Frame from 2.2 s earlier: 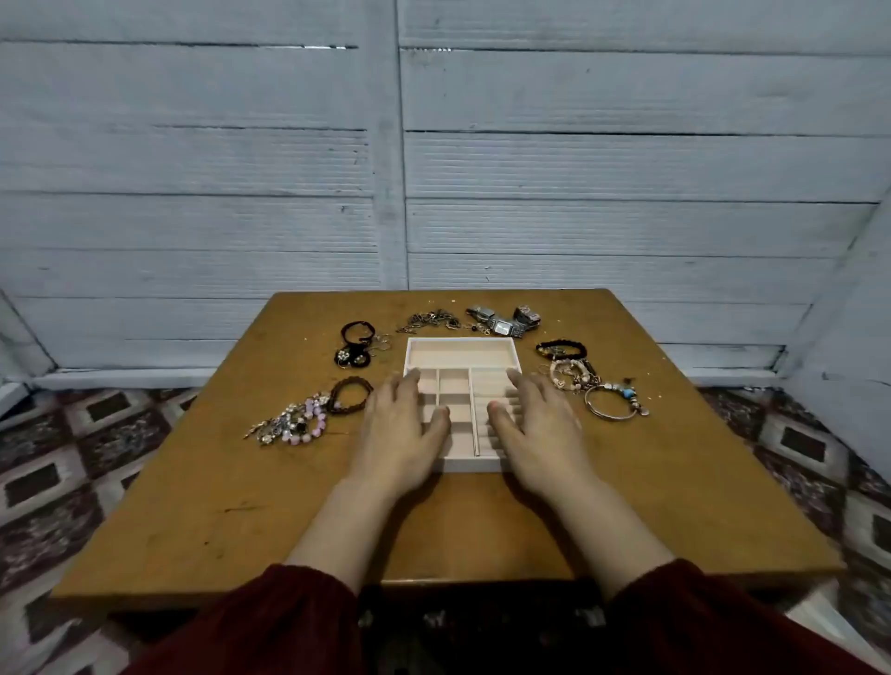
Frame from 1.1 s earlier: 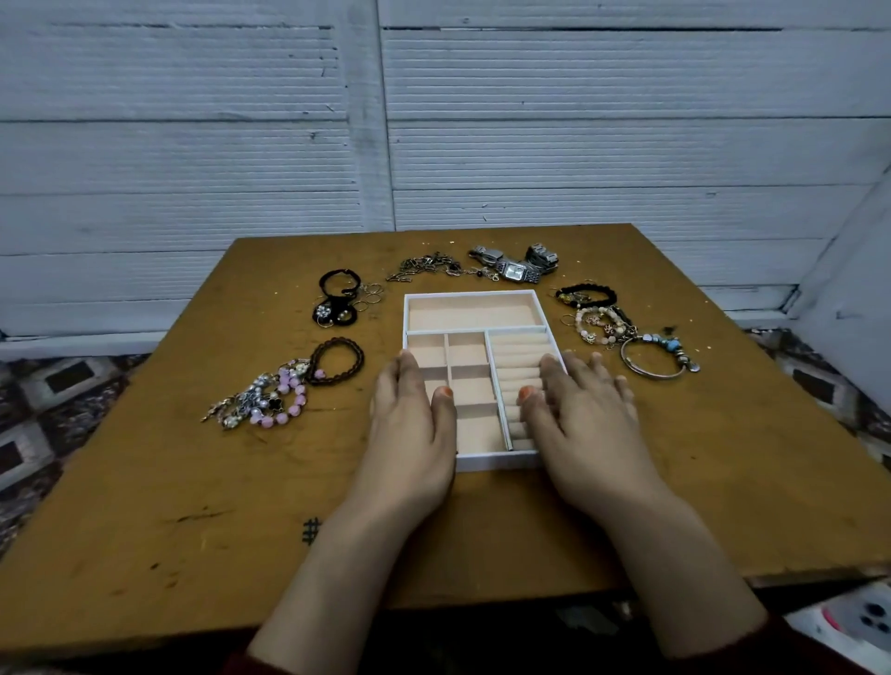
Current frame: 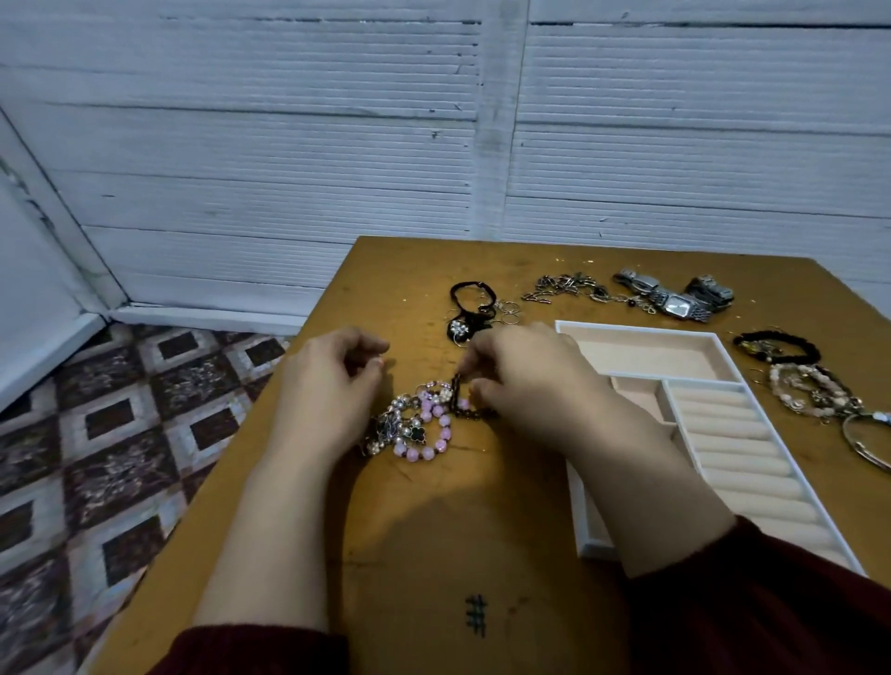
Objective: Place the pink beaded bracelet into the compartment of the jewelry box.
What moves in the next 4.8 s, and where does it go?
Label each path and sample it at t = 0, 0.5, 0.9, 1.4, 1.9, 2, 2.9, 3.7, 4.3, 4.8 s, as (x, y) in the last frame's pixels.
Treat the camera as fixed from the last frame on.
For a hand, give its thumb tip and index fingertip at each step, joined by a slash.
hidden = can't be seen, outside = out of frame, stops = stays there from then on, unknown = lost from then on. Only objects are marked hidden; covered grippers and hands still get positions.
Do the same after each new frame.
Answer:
pink beaded bracelet: (423, 430) (423, 430) (423, 430) (428, 432) (440, 427) (441, 417) (442, 326) (452, 305) (411, 344) (419, 337)
brown beaded bracelet: (466, 394) (470, 389) (467, 360) (486, 336) (487, 343) (492, 353) (493, 361) (492, 371) (491, 380) (491, 380)
silver beaded bracelet: (425, 404) (425, 404) (425, 404) (425, 404) (425, 404) (425, 404) (425, 404) (425, 404) (466, 357) (502, 332)
left hand: (377, 352)/(390, 342) (389, 360)/(395, 354) (389, 353)/(396, 359) (455, 394)/(462, 390) (455, 398)/(464, 397) (453, 381)/(464, 379) (435, 288)/(444, 277) (442, 277)/(453, 265) (403, 316)/(411, 306) (407, 302)/(414, 289)
right hand: (471, 376)/(457, 367) (461, 402)/(465, 397) (475, 339)/(471, 339) (498, 307)/(490, 305) (501, 313)/(496, 309) (503, 310)/(497, 307) (504, 316)/(504, 321) (423, 379)/(444, 380) (475, 318)/(482, 328) (504, 287)/(503, 302)

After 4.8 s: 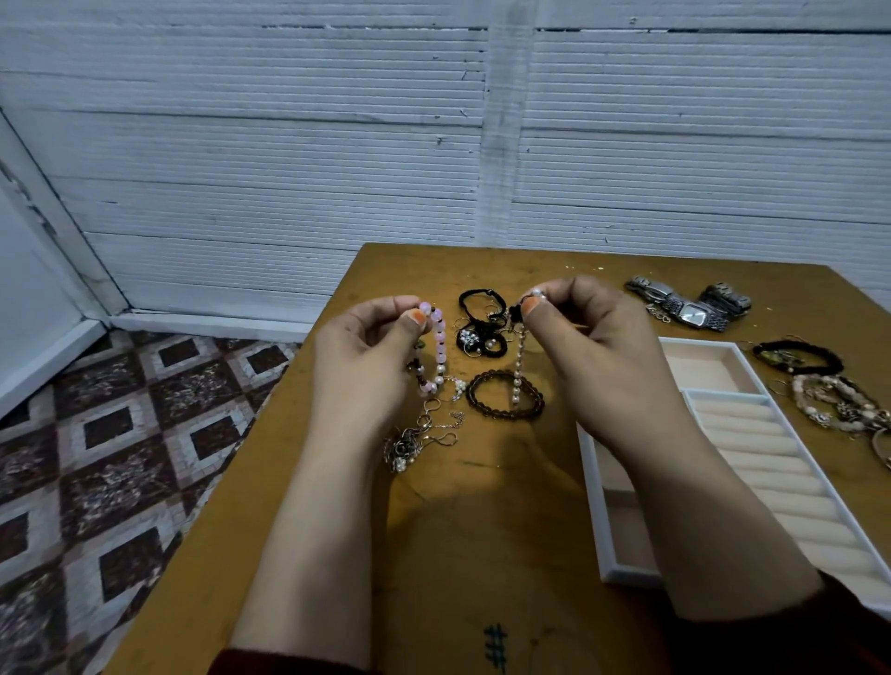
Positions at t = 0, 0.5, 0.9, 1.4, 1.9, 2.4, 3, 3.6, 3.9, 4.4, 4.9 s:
pink beaded bracelet: (430, 348) (512, 326) (628, 335) (644, 363) (623, 386) (627, 395) (631, 401) (623, 407) (621, 412) (607, 409) (607, 409)
silver beaded bracelet: (519, 344) (635, 313) (793, 331) (805, 347) (805, 343) (803, 345) (780, 346) (779, 350) (781, 349) (764, 352) (700, 380)
left hand: (418, 311)/(425, 298) (505, 279)/(512, 264) (622, 291)/(633, 275) (637, 323)/(655, 309) (618, 353)/(626, 344) (621, 374)/(623, 370) (610, 386)/(626, 393) (609, 371)/(633, 380) (622, 390)/(616, 389) (595, 346)/(586, 363) (550, 335)/(548, 352)
right hand: (521, 297)/(520, 312) (626, 258)/(617, 272) (773, 277)/(757, 286) (793, 297)/(772, 305) (792, 289)/(781, 300) (791, 289)/(778, 301) (774, 294)/(762, 306) (787, 293)/(773, 300) (789, 293)/(772, 296) (779, 296)/(766, 302) (716, 332)/(712, 346)

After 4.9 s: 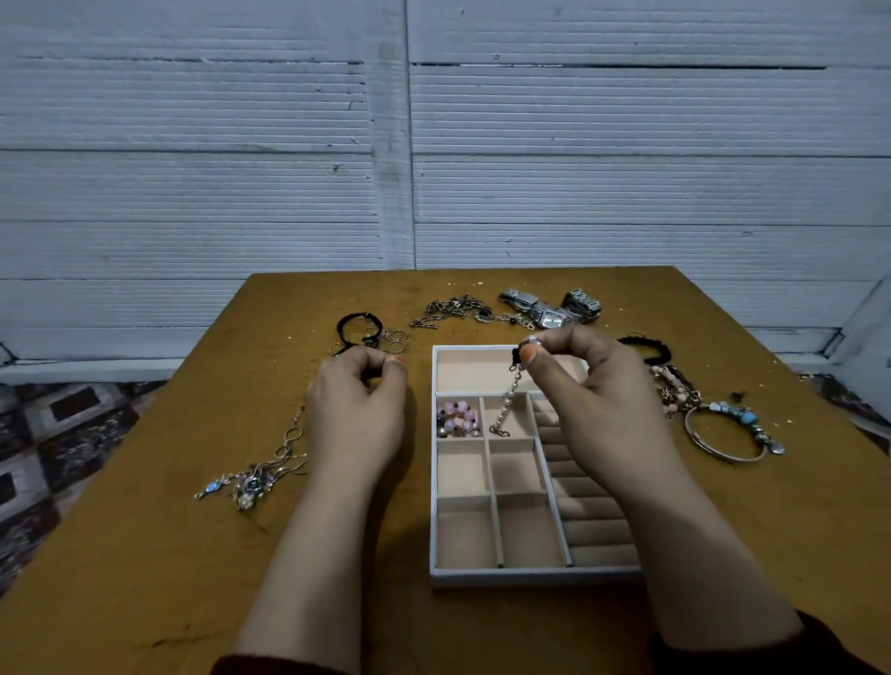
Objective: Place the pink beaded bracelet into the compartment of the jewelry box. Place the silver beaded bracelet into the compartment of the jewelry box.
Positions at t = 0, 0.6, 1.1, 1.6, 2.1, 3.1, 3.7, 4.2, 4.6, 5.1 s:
silver beaded bracelet: (512, 385) (507, 415) stops
silver flower hoop earring: (246, 495) (246, 495) (246, 495) hidden hidden (246, 493) (260, 467) (297, 405) (321, 391) (334, 397)
silver loop-link necklace: (276, 463) (276, 463) (276, 463) (276, 463) (273, 468) (268, 478) (271, 478) (296, 450) (325, 438) (322, 437)
thin silver chain with blue charm: (214, 487) (214, 487) (214, 487) (214, 487) (214, 487) (214, 487) (214, 482) (253, 463) (306, 418) (290, 454)
left hand: (392, 356)/(399, 371) (395, 358)/(399, 373) (396, 355)/(401, 366) (400, 354)/(406, 367) (298, 375)/(301, 394) (194, 385)/(206, 390) (196, 385)/(206, 390) (235, 403)/(247, 386) (300, 445)/(300, 419) (280, 395)/(285, 392)
right hand: (522, 342)/(521, 354) (510, 384)/(512, 388) (504, 395)/(508, 388) (519, 356)/(526, 339) (386, 365)/(386, 346) (208, 504)/(219, 477) (235, 456)/(239, 433) (286, 392)/(277, 384) (310, 376)/(300, 367) (328, 392)/(317, 377)

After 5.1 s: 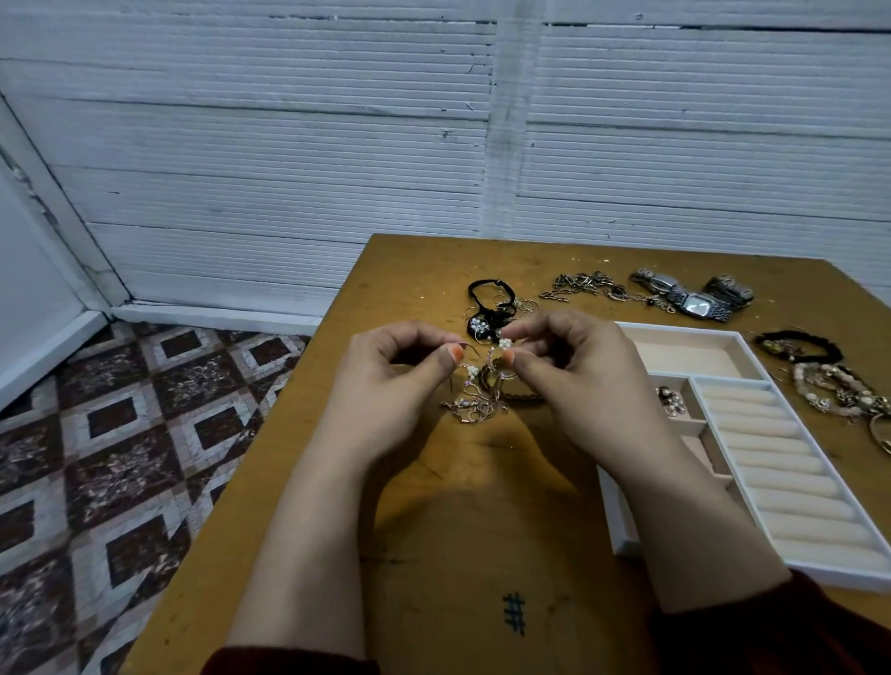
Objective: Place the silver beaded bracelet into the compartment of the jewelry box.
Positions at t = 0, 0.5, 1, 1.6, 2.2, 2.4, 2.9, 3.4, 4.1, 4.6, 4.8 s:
silver flower hoop earring: (500, 356) (515, 354) (507, 343) (524, 357) (535, 354) (525, 342) (520, 332) (528, 323) (527, 346) stops
silver loop-link necklace: (475, 394) (472, 392) (499, 392) (469, 379) (483, 391) (500, 415) (488, 424) (486, 420) (488, 433) stops
thin silver chain with blue charm: (464, 405) (459, 407) (463, 405) (468, 403) (474, 402) hidden hidden hidden (479, 414) stops
left hand: (461, 347)/(470, 344) (446, 338)/(456, 345) (505, 376)/(501, 384) (481, 316)/(482, 312) (488, 353)/(492, 369) (510, 375)/(505, 395) (506, 365)/(515, 347) (499, 366)/(509, 365) (467, 357)/(459, 351) (470, 367)/(460, 362) (467, 363)/(453, 361)
right hand: (504, 349)/(498, 333) (521, 340)/(516, 329) (514, 332)/(512, 318) (534, 342)/(528, 330) (544, 337)/(538, 328) (535, 332)/(531, 316) (530, 324)/(525, 304) (538, 321)/(533, 296) (536, 337)/(536, 311) (537, 339)/(534, 322) (537, 336)/(535, 321)

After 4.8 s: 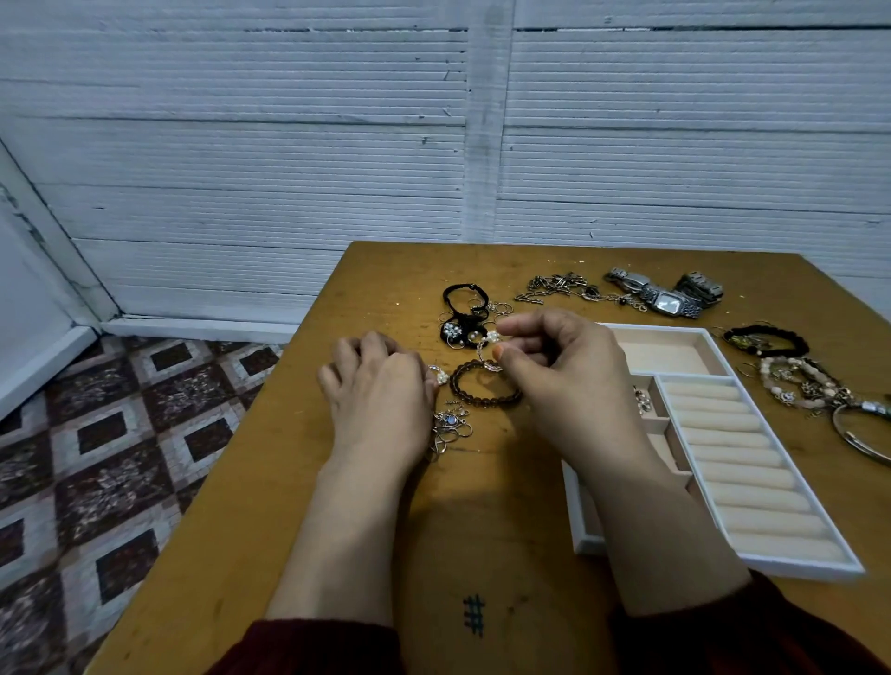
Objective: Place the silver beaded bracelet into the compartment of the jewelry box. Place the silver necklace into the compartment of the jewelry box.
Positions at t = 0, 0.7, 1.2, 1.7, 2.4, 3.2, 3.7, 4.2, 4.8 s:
silver flower hoop earring: (490, 349) (629, 368) (688, 408) (692, 410) (675, 416) (594, 440) (583, 441) (585, 443) hidden
silver flower hoop earring: (437, 376) (535, 345) (584, 414) (579, 435) (565, 439) (565, 439) (565, 439) (565, 439) hidden
left hand: (436, 368)/(423, 367) (536, 349)/(538, 344) (599, 406)/(590, 401) (608, 427)/(591, 422) (552, 371)/(551, 366) (517, 379)/(512, 376) (532, 398)/(511, 355) (531, 398)/(510, 356) (533, 390)/(512, 345)
right hand: (498, 340)/(494, 325) (643, 363)/(644, 343) (694, 404)/(716, 392) (698, 401)/(722, 392) (681, 412)/(689, 404) (596, 425)/(615, 415) (596, 419)/(592, 426) (597, 412)/(586, 415) (565, 395)/(552, 374)

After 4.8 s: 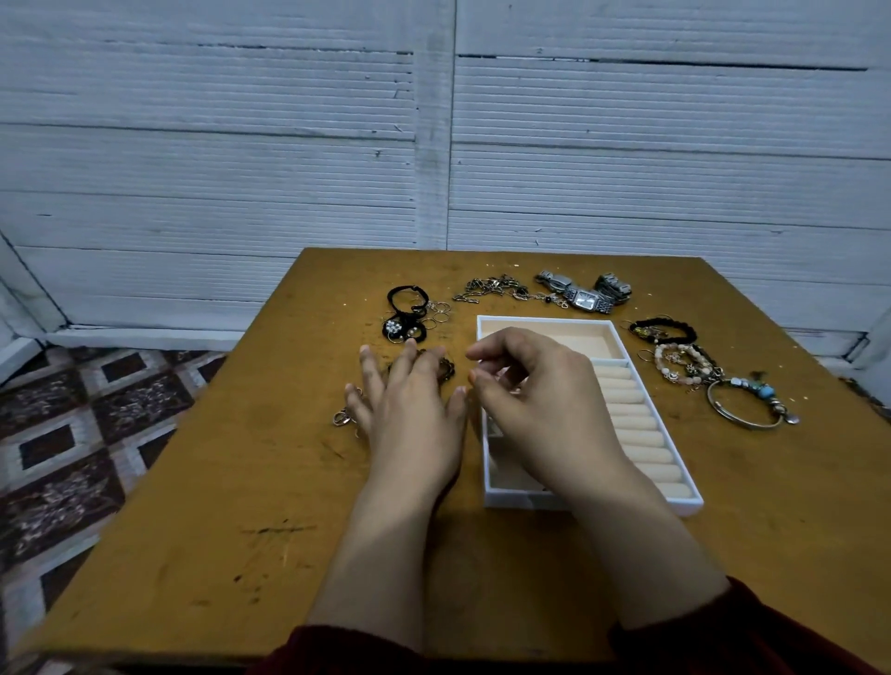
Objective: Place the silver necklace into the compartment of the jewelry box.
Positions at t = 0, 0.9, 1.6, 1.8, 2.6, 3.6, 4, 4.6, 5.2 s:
silver loop-link necklace: (344, 418) (344, 418) (344, 418) (344, 418) (366, 411) (389, 408) (385, 401) (366, 404) (381, 389)
thin silver chain with blue charm: hidden (380, 401) (378, 392) (372, 378) (361, 333) (381, 293) (392, 294) (412, 299) (471, 262)
left hand: (458, 374)/(441, 337) (309, 365)/(314, 335) (314, 362)/(317, 336) (316, 363)/(318, 335) (346, 386)/(365, 360) (392, 390)/(383, 392) (385, 371)/(385, 377) (378, 331)/(375, 344) (398, 234)/(405, 237)
right hand: (475, 373)/(463, 356) (396, 372)/(383, 375) (382, 367)/(379, 372) (381, 360)/(375, 362) (382, 292)/(367, 284) (396, 293)/(388, 267) (404, 298)/(398, 273) (425, 299)/(419, 277) (481, 265)/(487, 235)

